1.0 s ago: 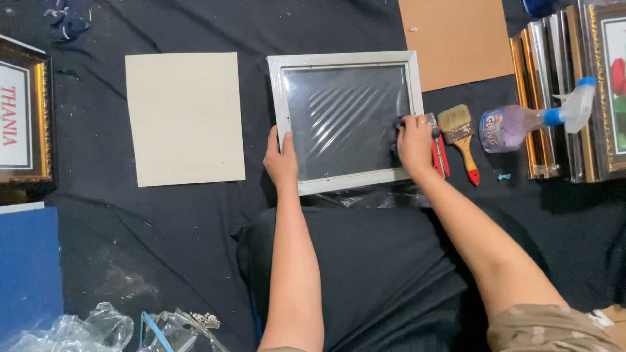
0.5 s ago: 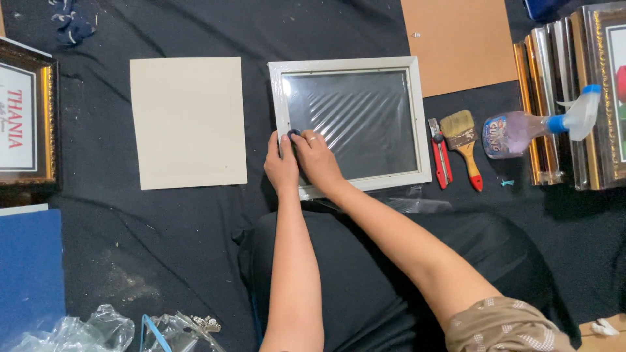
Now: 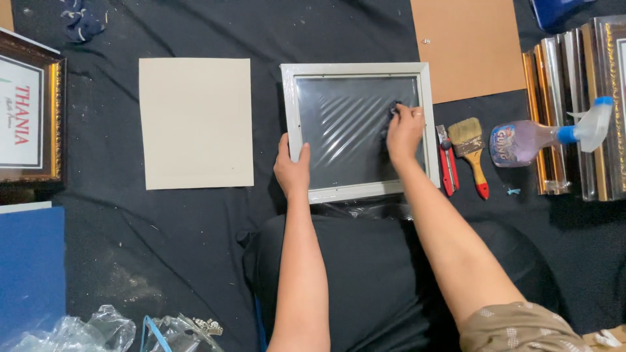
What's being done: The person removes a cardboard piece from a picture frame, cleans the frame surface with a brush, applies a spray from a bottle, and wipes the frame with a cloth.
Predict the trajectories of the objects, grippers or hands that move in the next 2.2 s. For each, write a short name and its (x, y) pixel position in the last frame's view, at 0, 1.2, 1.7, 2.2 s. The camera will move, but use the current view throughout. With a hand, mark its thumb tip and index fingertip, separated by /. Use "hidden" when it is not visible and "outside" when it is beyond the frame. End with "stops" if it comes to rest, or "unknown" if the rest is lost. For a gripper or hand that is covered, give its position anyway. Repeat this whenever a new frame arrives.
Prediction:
small dark blue cloth: (396, 109) (304, 119) (311, 138) (308, 84)
right hand: (396, 116)/(394, 109) (316, 122)/(311, 117) (320, 142)/(314, 137) (313, 90)/(310, 86)

